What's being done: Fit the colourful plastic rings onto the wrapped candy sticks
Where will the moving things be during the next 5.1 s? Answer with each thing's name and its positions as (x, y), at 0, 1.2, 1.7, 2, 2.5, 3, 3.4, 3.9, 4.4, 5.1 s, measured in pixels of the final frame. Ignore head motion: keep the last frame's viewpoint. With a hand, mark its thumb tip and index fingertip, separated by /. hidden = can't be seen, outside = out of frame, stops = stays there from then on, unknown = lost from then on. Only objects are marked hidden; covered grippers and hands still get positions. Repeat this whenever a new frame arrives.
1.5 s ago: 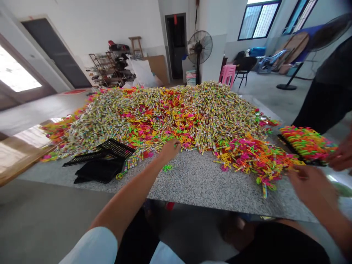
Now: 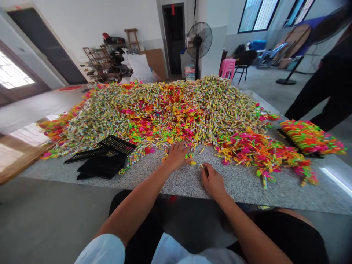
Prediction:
wrapped candy stick: (203, 166) (205, 166) (207, 165) (207, 166) (195, 177) (197, 177) (206, 169) (205, 171) (203, 175) (211, 168)
orange and yellow plastic ring toy: (190, 158) (197, 163) (196, 165) (196, 164) (197, 166) (198, 166) (195, 163) (198, 165) (198, 168) (203, 169)
small magenta plastic piece: hidden (190, 166) (194, 173) (194, 173) (186, 165) (188, 167) (187, 167) (187, 167) (190, 169) (190, 171)
left hand: (191, 159)/(190, 149) (192, 168)/(193, 166) (196, 169)/(197, 167) (193, 165)/(194, 160) (194, 167)/(194, 163) (194, 168)/(194, 168) (193, 165)/(191, 164) (194, 167)/(193, 166) (196, 170)/(196, 168) (196, 170)/(197, 167)
right hand: (203, 169)/(202, 165) (207, 168)/(206, 166) (205, 165)/(207, 165) (204, 166)/(206, 167) (199, 178)/(195, 175) (200, 178)/(197, 175) (205, 170)/(205, 170) (201, 172)/(202, 167) (203, 173)/(201, 169) (204, 170)/(205, 175)

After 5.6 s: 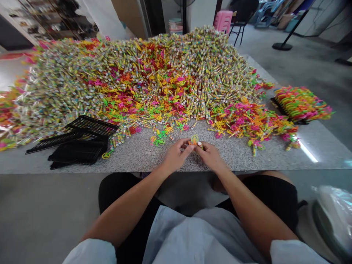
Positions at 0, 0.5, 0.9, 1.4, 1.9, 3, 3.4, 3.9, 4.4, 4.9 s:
wrapped candy stick: (201, 145) (196, 142) (195, 148) (197, 148) (196, 147) (193, 152) (196, 151) hidden hidden hidden
orange and yellow plastic ring toy: (194, 142) (187, 146) (188, 144) (190, 147) (190, 146) (188, 152) (190, 152) hidden hidden hidden
wrapped candy stick: hidden hidden hidden hidden hidden hidden hidden hidden (193, 130) (182, 138)
left hand: (191, 146)/(191, 141) (185, 141)/(184, 142) (188, 144)/(188, 142) (191, 146)/(189, 147) (190, 145)/(188, 147) (190, 147)/(186, 153) (191, 146)/(189, 153) (179, 130)/(183, 125) (169, 129)/(174, 130) (175, 134)/(177, 136)
right hand: (195, 146)/(198, 152) (197, 146)/(195, 144) (194, 149)/(192, 148) (198, 146)/(195, 145) (195, 148)/(193, 146) (192, 155)/(190, 152) (194, 153)/(193, 150) (217, 122)/(216, 116) (188, 129)/(188, 127) (181, 137)/(182, 135)

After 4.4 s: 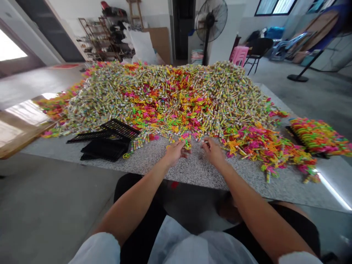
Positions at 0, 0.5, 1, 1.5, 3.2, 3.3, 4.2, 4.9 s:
pink and green plastic ring toy: (186, 142) (192, 146) (192, 148) (195, 147) hidden hidden hidden hidden
wrapped candy stick: (207, 144) (198, 150) (197, 152) (198, 151) hidden hidden hidden hidden
green and yellow plastic ring toy: hidden hidden hidden hidden (183, 141) (183, 143) (186, 143) (193, 143)
left hand: (187, 140)/(191, 141) (192, 145)/(192, 148) (193, 147)/(192, 150) (195, 147)/(197, 151) (181, 136)/(177, 135) (181, 136)/(179, 136) (187, 141)/(190, 138) (195, 145)/(195, 150)
right hand: (203, 143)/(202, 141) (197, 149)/(198, 147) (197, 153)/(197, 150) (199, 151)/(198, 146) (197, 139)/(201, 138) (199, 139)/(202, 141) (197, 142)/(200, 143) (201, 145)/(203, 144)

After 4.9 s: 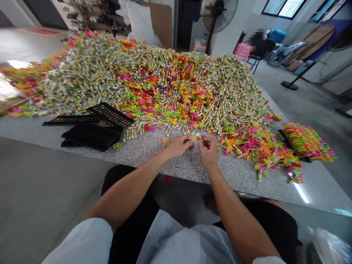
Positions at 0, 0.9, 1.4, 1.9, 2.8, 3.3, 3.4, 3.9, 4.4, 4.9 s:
green and yellow plastic ring toy: (193, 139) (205, 223) hidden hidden (189, 146) (194, 147) (194, 146) (196, 147) (196, 150) (196, 150)
wrapped candy stick: (199, 138) (232, 161) (242, 164) (228, 166) (200, 155) (197, 152) (197, 151) (199, 152) (200, 155) (201, 155)
left hand: (195, 141)/(194, 145) (204, 220)/(201, 218) unknown
right hand: (201, 141)/(203, 140) (231, 162)/(233, 164) (242, 167)/(242, 170) (229, 169)/(230, 170) (201, 157)/(201, 154) (198, 151)/(197, 151) (199, 151)/(198, 151) (204, 151)/(204, 153) (198, 156)/(198, 154) (201, 155)/(201, 153)

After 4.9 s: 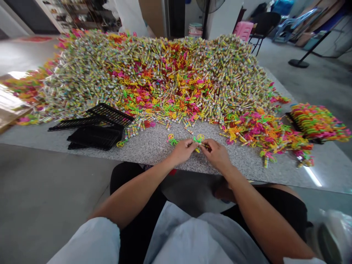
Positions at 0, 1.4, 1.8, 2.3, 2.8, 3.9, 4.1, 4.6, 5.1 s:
yellow and green plastic ring toy: (172, 139) (183, 135) (184, 136) (186, 138) (193, 135) hidden hidden hidden hidden
wrapped candy stick: hidden (190, 137) (189, 139) (190, 140) (198, 139) hidden hidden hidden hidden
yellow plastic ring toy: hidden hidden hidden hidden hidden hidden hidden (181, 130) (189, 137)
left hand: (199, 142)/(195, 147) (184, 134)/(183, 135) (184, 133)/(184, 136) (185, 135)/(186, 138) (193, 134)/(193, 141) (174, 120)/(173, 117) (169, 122)/(170, 121) (181, 131)/(177, 130) (191, 139)/(190, 138)
right hand: (202, 146)/(203, 144) (191, 136)/(191, 136) (190, 142)/(188, 136) (190, 144)/(188, 137) (199, 141)/(196, 135) (209, 121)/(207, 121) (194, 122)/(196, 123) (194, 135)/(196, 136) (198, 136)/(200, 135)

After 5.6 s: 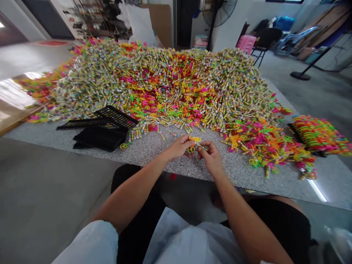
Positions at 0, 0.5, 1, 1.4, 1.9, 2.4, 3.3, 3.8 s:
yellow plastic ring toy: (194, 143) (193, 144) (197, 141) (198, 141) (263, 122) hidden hidden hidden
wrapped candy stick: (200, 147) (198, 147) (202, 145) (201, 145) (259, 128) hidden hidden hidden
pink plastic ring toy: hidden hidden hidden hidden hidden hidden (187, 137) (177, 134)
left hand: (196, 142)/(194, 144) (195, 143)/(193, 144) (196, 139)/(197, 142) (199, 142)/(198, 146) (196, 127)/(198, 125) (190, 125)/(191, 123) (190, 139)/(189, 140) (180, 134)/(178, 130)
right hand: (200, 148)/(201, 145) (199, 149)/(196, 144) (202, 146)/(200, 140) (202, 147)/(199, 141) (254, 131)/(251, 128) (201, 130)/(202, 127) (196, 142)/(196, 142) (200, 143)/(200, 142)

